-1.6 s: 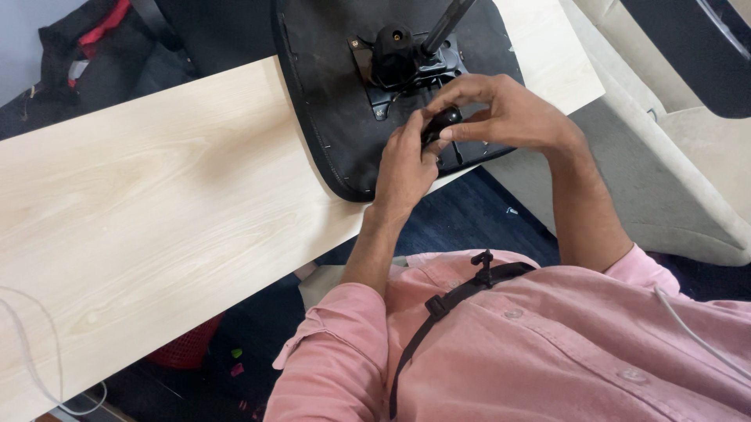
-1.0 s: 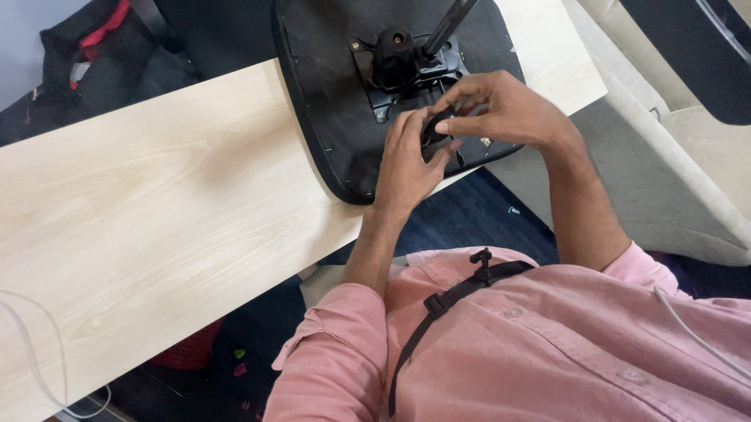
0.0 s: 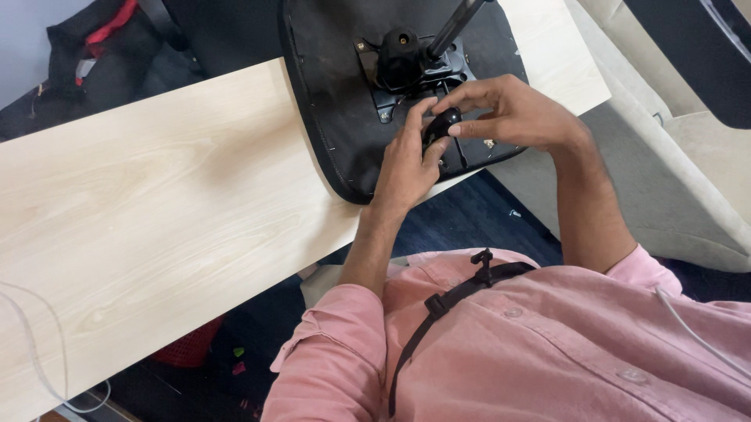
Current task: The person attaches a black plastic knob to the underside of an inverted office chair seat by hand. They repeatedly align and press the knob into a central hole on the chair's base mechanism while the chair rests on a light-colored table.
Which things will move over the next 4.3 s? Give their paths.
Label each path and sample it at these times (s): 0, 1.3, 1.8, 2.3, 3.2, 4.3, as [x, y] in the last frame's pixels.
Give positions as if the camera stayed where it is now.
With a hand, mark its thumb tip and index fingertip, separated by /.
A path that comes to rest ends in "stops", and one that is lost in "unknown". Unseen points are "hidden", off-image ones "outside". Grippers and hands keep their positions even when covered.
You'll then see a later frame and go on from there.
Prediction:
left hand: [449, 142]/[433, 99] [446, 144]/[436, 103] [447, 141]/[429, 111] [451, 132]/[432, 105] [450, 127]/[423, 99] [458, 115]/[433, 107]
right hand: [451, 133]/[438, 112] [443, 140]/[434, 113] [446, 148]/[435, 122] [450, 139]/[444, 109] [450, 133]/[443, 105] [461, 126]/[439, 104]

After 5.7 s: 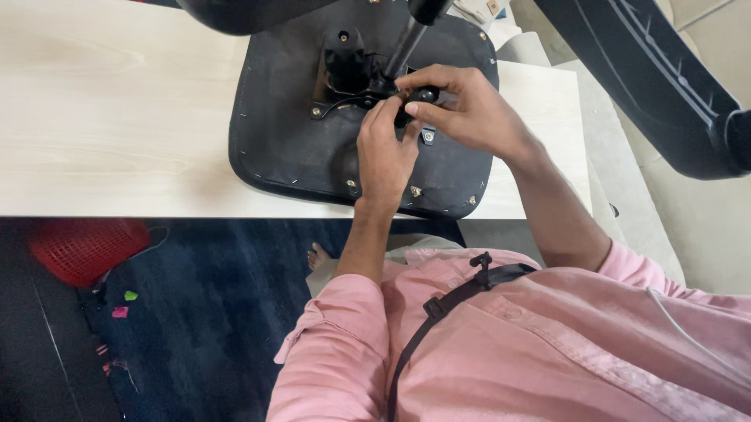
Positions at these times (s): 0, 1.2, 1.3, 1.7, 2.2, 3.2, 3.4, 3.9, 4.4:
black-handled screwdriver: [418, 101] [409, 104] [410, 107] [406, 109] [403, 109] [404, 116] [407, 117] [407, 111] [414, 113]
right hand: [413, 107]/[401, 83] [414, 115]/[398, 93] [412, 108]/[398, 89] [402, 118]/[397, 92] [401, 119]/[394, 92] [408, 129]/[397, 105] [414, 128]/[392, 101] [408, 120]/[390, 98] [419, 126]/[406, 100]

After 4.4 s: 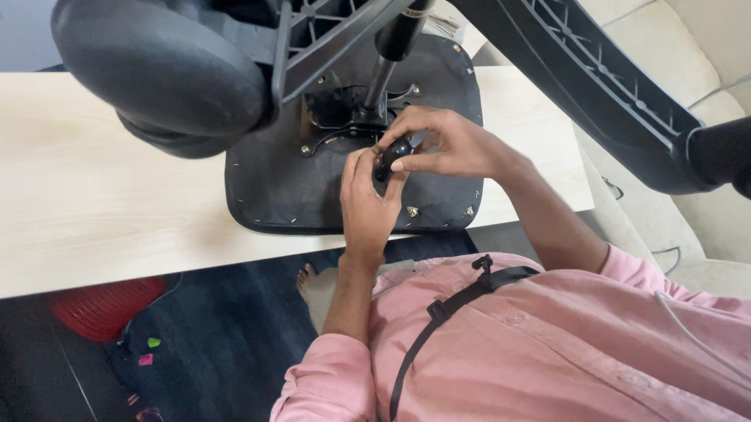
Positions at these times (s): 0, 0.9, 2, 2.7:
black-handled screwdriver: [393, 157] [394, 161] [415, 115] [416, 116]
left hand: [402, 168]/[379, 152] [394, 178]/[376, 152] [413, 154]/[396, 124] [414, 172]/[387, 134]
right hand: [399, 170]/[384, 147] [395, 183]/[379, 152] [403, 128]/[404, 108] [404, 129]/[406, 111]

